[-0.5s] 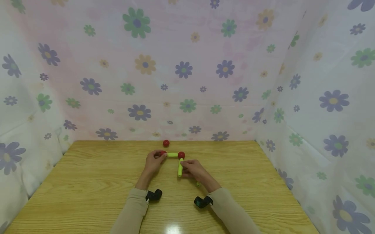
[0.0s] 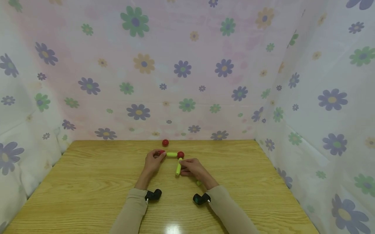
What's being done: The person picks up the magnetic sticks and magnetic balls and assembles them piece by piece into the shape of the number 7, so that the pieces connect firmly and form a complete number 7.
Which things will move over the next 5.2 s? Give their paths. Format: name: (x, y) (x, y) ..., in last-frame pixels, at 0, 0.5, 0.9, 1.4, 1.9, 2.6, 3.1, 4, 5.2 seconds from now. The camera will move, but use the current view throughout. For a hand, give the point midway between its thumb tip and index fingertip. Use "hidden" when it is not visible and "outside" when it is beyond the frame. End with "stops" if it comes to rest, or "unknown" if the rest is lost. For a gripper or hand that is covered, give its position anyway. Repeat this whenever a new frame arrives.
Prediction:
right hand: (182, 163) (182, 163) (182, 163) (182, 163) (182, 163) (182, 164) (182, 165) (185, 167) (200, 168)

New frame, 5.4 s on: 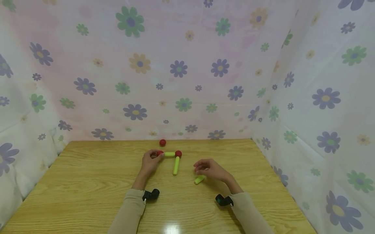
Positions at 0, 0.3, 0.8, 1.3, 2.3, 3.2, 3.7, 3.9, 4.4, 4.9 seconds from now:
short yellow-green magnetic stick: (200, 179) (199, 180) (198, 180) (197, 176) (197, 171) (200, 170) (199, 170) (199, 171) (192, 177) (178, 186)
right hand: (199, 170) (200, 176) (201, 178) (200, 178) (202, 170) (205, 172) (204, 169) (203, 168) (195, 176) (181, 187)

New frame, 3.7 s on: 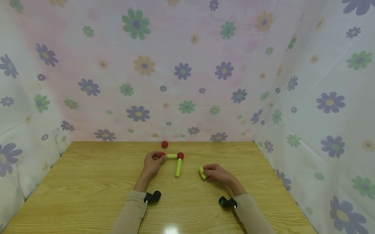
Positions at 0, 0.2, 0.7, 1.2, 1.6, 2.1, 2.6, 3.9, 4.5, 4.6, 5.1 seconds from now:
long yellow-green magnetic stick: (179, 168) (179, 168) (179, 168) (179, 168) (179, 168) (179, 168) (179, 168) (180, 168) (183, 166) (184, 166) (186, 164)
short yellow-green magnetic stick: (202, 173) (202, 173) (195, 180) (181, 189) (179, 186) (178, 183) (177, 183) (178, 182) (181, 181) (182, 180) (185, 178)
red magnetic ball: (162, 155) (163, 156) (163, 156) (163, 155) (163, 155) (163, 155) (162, 155) (164, 156) (167, 156) (167, 156) (170, 154)
right hand: (206, 171) (206, 170) (198, 179) (183, 189) (182, 187) (180, 184) (179, 183) (180, 181) (184, 179) (185, 178) (188, 176)

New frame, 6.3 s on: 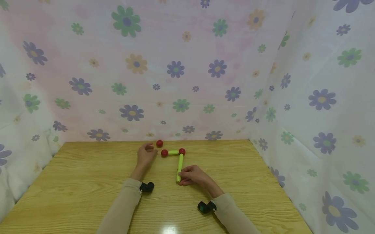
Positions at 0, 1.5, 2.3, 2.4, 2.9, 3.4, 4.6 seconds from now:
red magnetic ball: (159, 144) (159, 143) (150, 147) (149, 149) (151, 157) (154, 160) (165, 172)
left hand: (158, 147) (164, 142) (154, 146) (153, 148) (154, 157) (158, 160) (169, 172)

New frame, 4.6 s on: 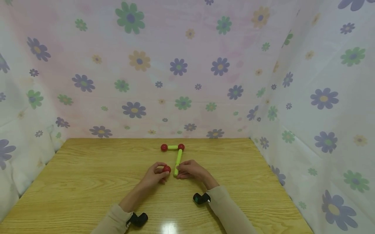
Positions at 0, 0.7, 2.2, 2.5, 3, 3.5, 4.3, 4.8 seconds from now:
red magnetic ball: (166, 170) (172, 176) stops
left hand: (171, 170) (176, 177) stops

